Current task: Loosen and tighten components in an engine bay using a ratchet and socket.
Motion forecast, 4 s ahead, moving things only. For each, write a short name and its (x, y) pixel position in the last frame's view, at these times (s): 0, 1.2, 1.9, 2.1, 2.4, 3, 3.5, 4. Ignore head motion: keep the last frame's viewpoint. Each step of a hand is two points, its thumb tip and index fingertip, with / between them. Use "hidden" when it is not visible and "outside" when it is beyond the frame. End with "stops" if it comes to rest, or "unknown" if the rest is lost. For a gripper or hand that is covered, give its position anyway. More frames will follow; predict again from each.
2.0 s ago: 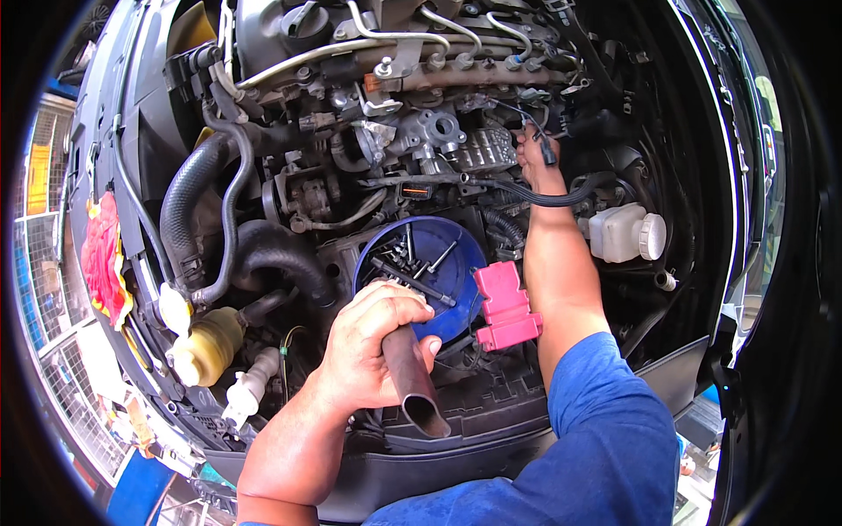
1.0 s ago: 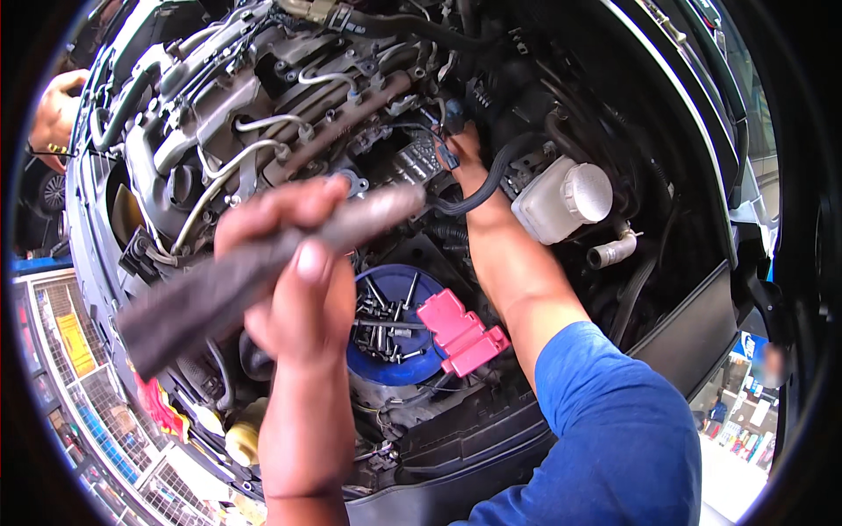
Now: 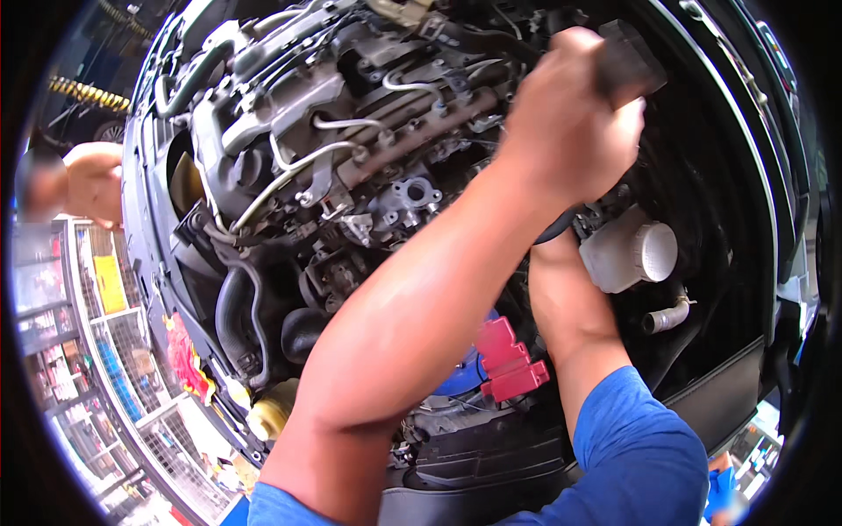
metal pipe with flattened end: (621, 71) (498, 156) (477, 157) (446, 188) (576, 68) (514, 140) (460, 202) (525, 76)
left hand: (634, 107)/(603, 61) (544, 156)/(517, 118) (521, 155)/(491, 135) (463, 194)/(437, 163) (597, 83)/(581, 69) (626, 49)/(618, 40) (464, 206)/(434, 186) (560, 78)/(546, 66)
right hand: (485, 118)/(477, 116) (503, 136)/(505, 126) (510, 145)/(501, 125) (506, 130)/(501, 119) (516, 134)/(509, 110) (508, 116)/(499, 97) (506, 134)/(496, 118) (518, 131)/(505, 113)

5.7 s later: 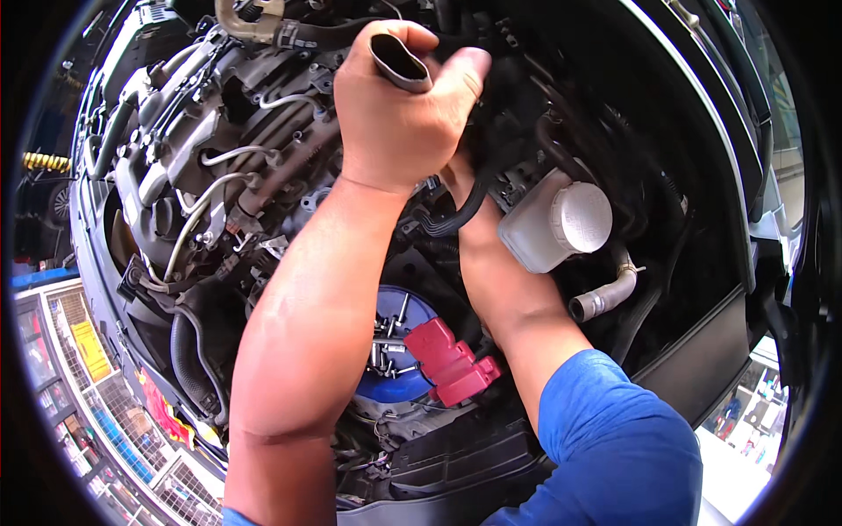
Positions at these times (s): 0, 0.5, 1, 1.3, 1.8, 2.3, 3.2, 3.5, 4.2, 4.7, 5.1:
metal pipe with flattened end: (400, 64) (404, 52) hidden hidden hidden hidden (334, 175) (341, 251) (280, 213) (260, 201) (286, 234)
chrome ratchet wrench: hidden hidden hidden hidden hidden hidden hidden (424, 161) (375, 162) (392, 146) (403, 147)
left hand: (460, 61)/(437, 47) (447, 51)/(437, 48) (465, 38)/(453, 42) (473, 41)/(461, 55) (475, 35)/(464, 47) (484, 38)/(478, 51) (394, 138)/(371, 120) (337, 243)/(301, 213) (364, 181)/(395, 133) (332, 179)/(330, 147) (245, 236)/(218, 206)
right hand: (427, 114)/(419, 97) (423, 129)/(422, 108) (423, 130)/(423, 105) (436, 129)/(424, 117) (426, 121)/(425, 117) (436, 127)/(434, 147) (431, 131)/(427, 133) (403, 171)/(420, 158) (373, 174)/(378, 156) (381, 145)/(385, 116) (382, 163)/(385, 135)

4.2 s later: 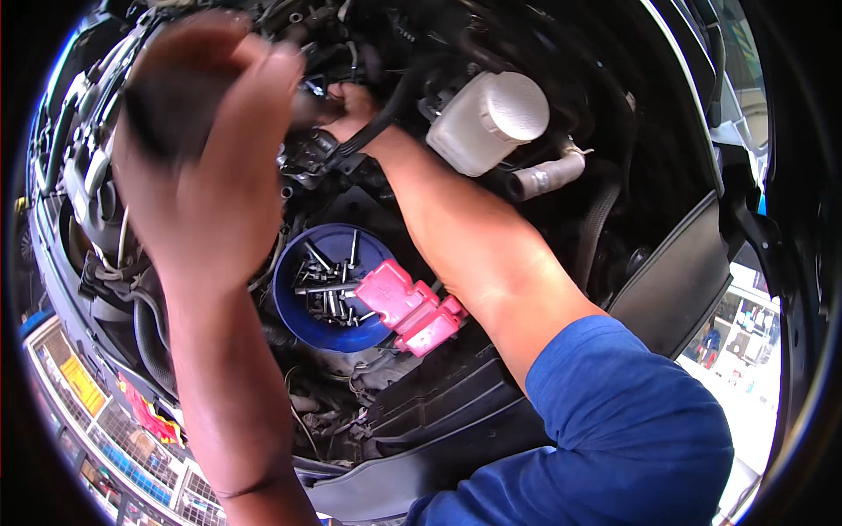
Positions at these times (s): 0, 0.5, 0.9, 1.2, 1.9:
metal pipe with flattened end: (204, 112) (189, 114) (218, 150) (206, 123) (194, 148)
chrome ratchet wrench: (324, 95) (341, 75) (352, 77) (348, 82) (345, 90)
left hand: (297, 70)/(329, 9) (264, 76)/(261, 42) (175, 159)/(149, 134) (164, 85)/(146, 70) (174, 116)/(157, 109)
right hand: (322, 107)/(327, 90) (329, 75)/(332, 46) (331, 95)/(333, 67) (320, 98)/(327, 78) (324, 107)/(328, 86)

